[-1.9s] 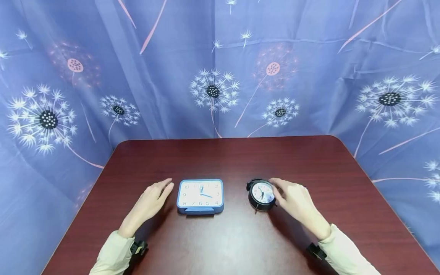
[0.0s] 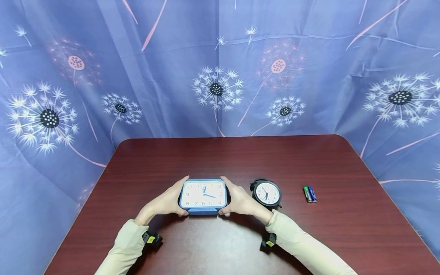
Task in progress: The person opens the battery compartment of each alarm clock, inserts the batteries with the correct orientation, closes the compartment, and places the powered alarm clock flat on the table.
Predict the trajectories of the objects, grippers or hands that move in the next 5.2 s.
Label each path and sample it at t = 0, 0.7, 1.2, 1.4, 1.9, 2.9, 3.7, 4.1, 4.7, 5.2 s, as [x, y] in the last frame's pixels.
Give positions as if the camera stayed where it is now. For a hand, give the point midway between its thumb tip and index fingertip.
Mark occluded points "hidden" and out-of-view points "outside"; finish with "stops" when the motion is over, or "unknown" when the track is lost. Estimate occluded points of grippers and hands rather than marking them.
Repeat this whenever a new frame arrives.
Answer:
blue rectangular alarm clock: [203, 196] [203, 194] [204, 194] [204, 194] [204, 192] [206, 192] [207, 190] [206, 190] [208, 188] [207, 186]
left hand: [191, 195] [191, 195] [191, 193] [191, 193] [191, 192] [193, 190] [195, 191] [193, 189] [191, 186] [190, 184]
right hand: [222, 194] [222, 193] [222, 192] [223, 191] [223, 190] [225, 190] [227, 187] stops

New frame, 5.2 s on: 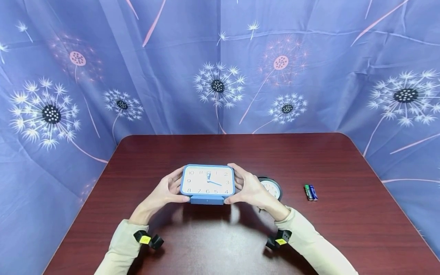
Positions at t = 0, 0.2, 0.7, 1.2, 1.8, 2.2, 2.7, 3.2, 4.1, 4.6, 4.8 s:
blue rectangular alarm clock: [208, 183] [207, 182] [208, 181] [207, 179] [205, 178] [202, 177] [199, 179] [198, 180] [199, 182] [204, 188] [205, 189]
left hand: [191, 181] [190, 179] [189, 176] [190, 171] [194, 173] [201, 181] [200, 184] [199, 185] [201, 183] [204, 184] [205, 184]
right hand: [228, 182] [228, 181] [228, 182] [228, 181] [226, 181] [221, 184] [217, 187] [214, 192] [217, 191] [212, 191] [213, 192]

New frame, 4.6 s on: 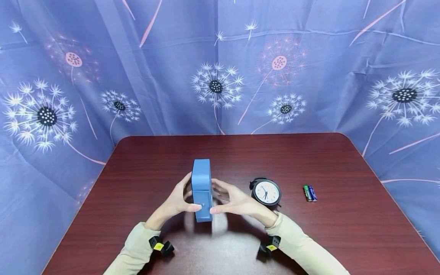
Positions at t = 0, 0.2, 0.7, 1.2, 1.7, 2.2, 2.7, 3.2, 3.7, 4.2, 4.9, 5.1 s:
blue rectangular alarm clock: [202, 189] [204, 190] [206, 192] [206, 194] [207, 194] [211, 197] [212, 200] [213, 199] [213, 198] [210, 194] [210, 189] [210, 189]
black battery compartment cover: hidden hidden hidden hidden [196, 201] [202, 205] [203, 208] [204, 208] [206, 205] [207, 200] [208, 192] [208, 192]
left hand: [202, 185] [203, 185] [206, 187] [207, 190] [208, 192] [210, 196] [211, 198] [212, 199] [212, 196] [202, 197] [196, 191] [196, 190]
right hand: [211, 193] [212, 194] [215, 191] [219, 184] [219, 187] [219, 191] [219, 195] [219, 198] [221, 195] [224, 191] [226, 186] [226, 185]

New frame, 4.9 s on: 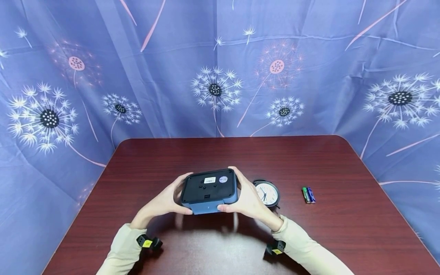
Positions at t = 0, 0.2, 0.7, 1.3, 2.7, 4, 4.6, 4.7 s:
blue rectangular alarm clock: [209, 190] [209, 191] [207, 191] [205, 194] [204, 202] stops
black battery compartment cover: [208, 193] [207, 193] [206, 192] [205, 197] [205, 205] [204, 207] stops
left hand: [195, 192] [195, 191] [194, 190] [192, 193] [194, 202] stops
right hand: [225, 187] [225, 187] [224, 187] [222, 192] [223, 200] [221, 205] stops

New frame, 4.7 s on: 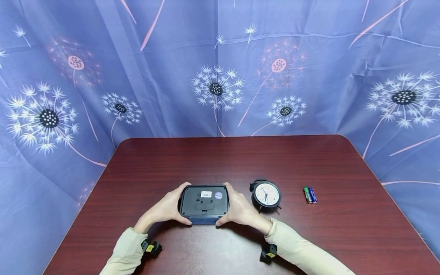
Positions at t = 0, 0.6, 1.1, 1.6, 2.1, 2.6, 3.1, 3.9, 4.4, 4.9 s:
left hand: [194, 204] [195, 202] [203, 202] stops
right hand: [221, 205] [220, 199] [222, 193] [212, 204] [209, 206] [207, 210] [209, 208] [207, 217] [208, 215] [209, 212]

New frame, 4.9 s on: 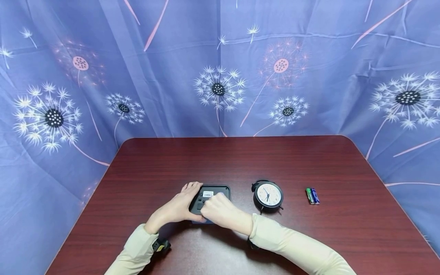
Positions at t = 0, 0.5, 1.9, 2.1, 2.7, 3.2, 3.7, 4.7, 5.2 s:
black battery compartment cover: [199, 207] [200, 207] [202, 211] [202, 211] [202, 209] [202, 206] [204, 205] [206, 215] [207, 223]
right hand: [211, 212] [212, 210] [208, 210] [208, 211] [208, 208] [209, 205] [209, 203] [211, 215] [211, 225]

